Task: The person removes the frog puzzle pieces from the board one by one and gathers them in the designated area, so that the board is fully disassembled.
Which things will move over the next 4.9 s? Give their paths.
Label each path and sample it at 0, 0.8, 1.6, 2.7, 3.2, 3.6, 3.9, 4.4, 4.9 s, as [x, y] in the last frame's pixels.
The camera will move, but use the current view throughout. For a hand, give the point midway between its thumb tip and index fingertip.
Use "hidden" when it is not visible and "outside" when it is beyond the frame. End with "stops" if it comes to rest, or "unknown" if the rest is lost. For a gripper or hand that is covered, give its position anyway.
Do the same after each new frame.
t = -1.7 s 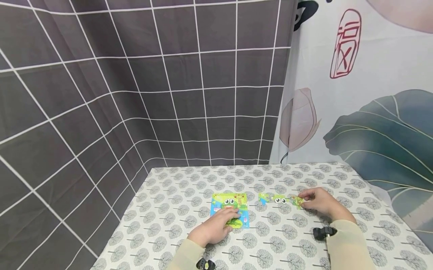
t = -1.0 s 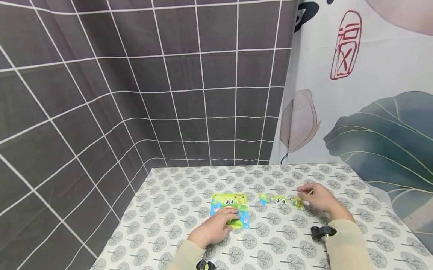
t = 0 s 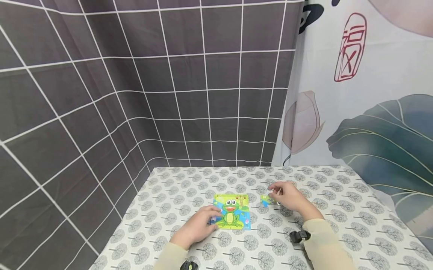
right hand: [272, 194] [243, 202] [228, 213] [226, 214] [226, 213] [227, 212] [228, 210] stops

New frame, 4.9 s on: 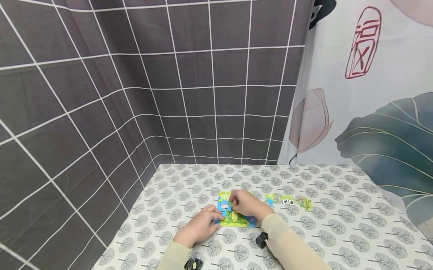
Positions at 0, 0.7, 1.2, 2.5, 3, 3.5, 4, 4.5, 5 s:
blue puzzle piece with pink flower: [225, 205] [234, 206] [243, 207] [265, 213] [269, 214] [270, 213] [270, 213] [269, 215] hidden
left hand: [226, 225] [226, 224] [226, 224] [226, 224] [226, 224] [226, 225] [226, 224] [227, 223] [236, 227]
right hand: [233, 207] [243, 207] [252, 207] [276, 213] [280, 215] [280, 215] [280, 215] [267, 210] [249, 212]

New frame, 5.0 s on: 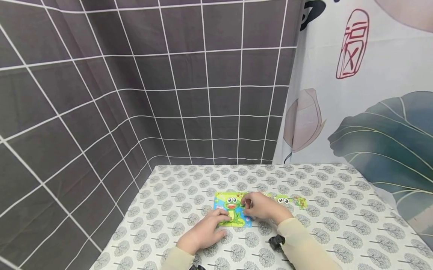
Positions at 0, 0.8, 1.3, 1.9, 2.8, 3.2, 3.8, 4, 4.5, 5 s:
frog mouth puzzle piece: [231, 208] [231, 208] [231, 208] [232, 207] [232, 208] [235, 207] [243, 206] [247, 205] [257, 206] [267, 206]
right hand: [245, 211] [238, 210] [238, 210] [239, 206] [240, 205] [244, 205] [252, 205] [255, 204] [265, 206] [275, 206]

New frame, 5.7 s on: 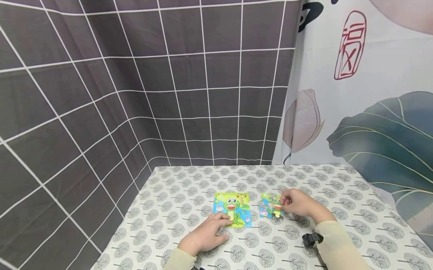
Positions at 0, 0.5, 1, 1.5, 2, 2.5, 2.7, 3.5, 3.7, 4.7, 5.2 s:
frog mouth puzzle piece: [277, 210] [282, 213] [283, 213] stops
right hand: [285, 209] [290, 214] [291, 214] [291, 214] [284, 210] [270, 209] [263, 209] [246, 209] [245, 210] [246, 211] [247, 207]

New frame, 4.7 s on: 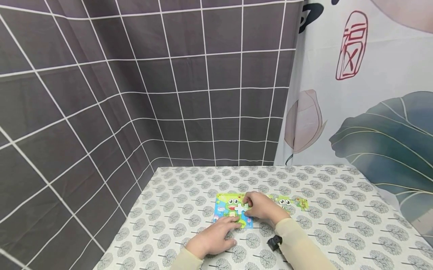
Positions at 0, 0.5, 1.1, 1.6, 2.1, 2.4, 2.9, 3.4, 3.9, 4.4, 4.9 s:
blue and green edge puzzle piece: [242, 209] [242, 209] [243, 209] [244, 207] [254, 206] [265, 205] [279, 211] [295, 215] [304, 218] stops
right hand: [247, 211] [249, 207] [248, 207] [250, 204] [261, 202] [272, 203] [286, 208] [304, 212] [312, 215] stops

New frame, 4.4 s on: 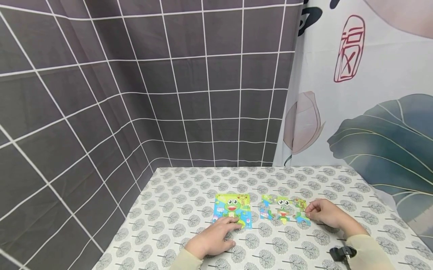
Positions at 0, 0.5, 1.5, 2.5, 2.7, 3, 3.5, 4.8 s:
left hand: [243, 236] [240, 235] [224, 219] [220, 220] stops
right hand: [311, 216] [309, 213] [266, 209] [235, 217] [233, 218] [229, 220] stops

